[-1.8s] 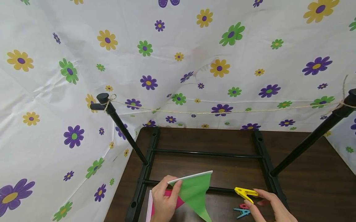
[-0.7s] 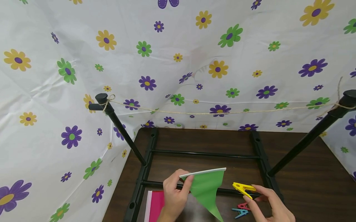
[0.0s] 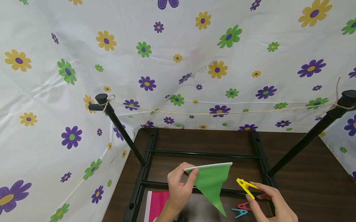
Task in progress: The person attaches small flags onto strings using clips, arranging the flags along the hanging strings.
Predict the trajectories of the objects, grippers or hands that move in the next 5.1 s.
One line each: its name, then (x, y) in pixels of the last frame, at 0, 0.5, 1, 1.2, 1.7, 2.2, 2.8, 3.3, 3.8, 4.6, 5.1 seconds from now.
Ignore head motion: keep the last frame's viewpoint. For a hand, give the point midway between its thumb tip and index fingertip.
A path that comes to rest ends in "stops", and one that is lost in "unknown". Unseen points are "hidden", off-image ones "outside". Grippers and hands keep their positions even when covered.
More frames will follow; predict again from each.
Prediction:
green triangular flag: (212, 181) (219, 178) (222, 170) (222, 168) (225, 161) (227, 157) (232, 144) (240, 142) (240, 142) (242, 141) (241, 139)
yellow clothespin: (246, 186) (250, 181) (252, 176) (251, 174) (252, 167) (254, 164) (259, 159) (268, 154) (271, 150) (275, 142) (277, 139)
left hand: (200, 171) (204, 163) (207, 155) (207, 153) (208, 143) (209, 138) (218, 135) (224, 130) (222, 125) (218, 120) (220, 120)
right hand: (256, 192) (261, 187) (263, 179) (264, 179) (267, 172) (268, 169) (274, 164) (285, 159) (290, 155) (296, 146) (298, 144)

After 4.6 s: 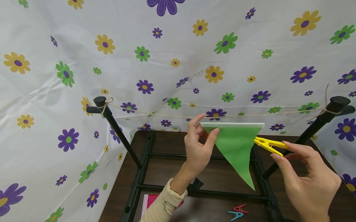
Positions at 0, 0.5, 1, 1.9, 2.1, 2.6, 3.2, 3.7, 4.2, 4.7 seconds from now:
green triangular flag: (237, 144) (236, 141) (238, 140) (243, 139) (243, 138) (243, 138) (244, 138) (243, 137) (245, 136) (247, 136)
yellow clothespin: (269, 145) (270, 142) (272, 142) (280, 141) (280, 140) (284, 135) (287, 130) (288, 128) (289, 125) (289, 122)
left hand: (215, 123) (216, 123) (218, 121) (229, 124) (229, 123) (229, 123) (231, 124) (230, 123) (231, 123) (234, 123)
right hand: (288, 149) (289, 147) (292, 147) (299, 142) (299, 140) (305, 136) (310, 131) (310, 129) (310, 127) (309, 122)

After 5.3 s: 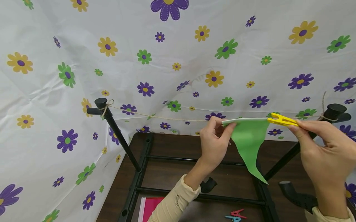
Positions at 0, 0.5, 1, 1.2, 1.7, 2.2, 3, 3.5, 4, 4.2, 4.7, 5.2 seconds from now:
green triangular flag: (249, 138) (249, 137) (248, 136) (249, 136) (251, 136) (249, 129) (259, 139) (255, 132) stops
yellow clothespin: (283, 121) (280, 120) (278, 120) (279, 120) (280, 120) (282, 116) (293, 114) (286, 113) (281, 112) (280, 112) (280, 110) (283, 115)
left hand: (236, 125) (239, 123) (236, 121) (234, 124) (243, 120) (241, 118) (246, 122) (245, 120) stops
right hand: (301, 119) (295, 119) (296, 119) (296, 119) (297, 118) (300, 114) (312, 110) (303, 108) (295, 105) (292, 109) (296, 105) (297, 111)

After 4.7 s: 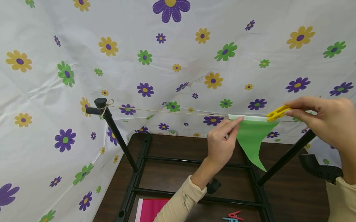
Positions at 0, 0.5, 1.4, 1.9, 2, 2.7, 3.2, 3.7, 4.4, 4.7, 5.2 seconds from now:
green triangular flag: (254, 134) (252, 134) (255, 135) (258, 140) (258, 140) (258, 141) (260, 144) stops
yellow clothespin: (279, 113) (281, 117) (277, 115) (277, 117) (276, 118) (274, 122) (272, 123) stops
left hand: (244, 121) (244, 120) (244, 122) (242, 123) (241, 123) (238, 123) (235, 124) (227, 131) (213, 137) (208, 143) (199, 157)
right hand: (293, 108) (295, 113) (289, 111) (284, 111) (283, 111) (282, 108) (285, 107) (293, 121) (291, 138) (284, 145) (267, 164)

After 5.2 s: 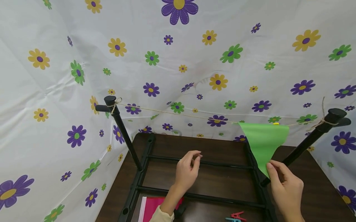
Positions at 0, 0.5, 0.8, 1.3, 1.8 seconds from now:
left hand: (203, 156) (194, 168) (189, 172) (183, 183) (179, 190)
right hand: (271, 164) (253, 178) (247, 185) (241, 199) (241, 212)

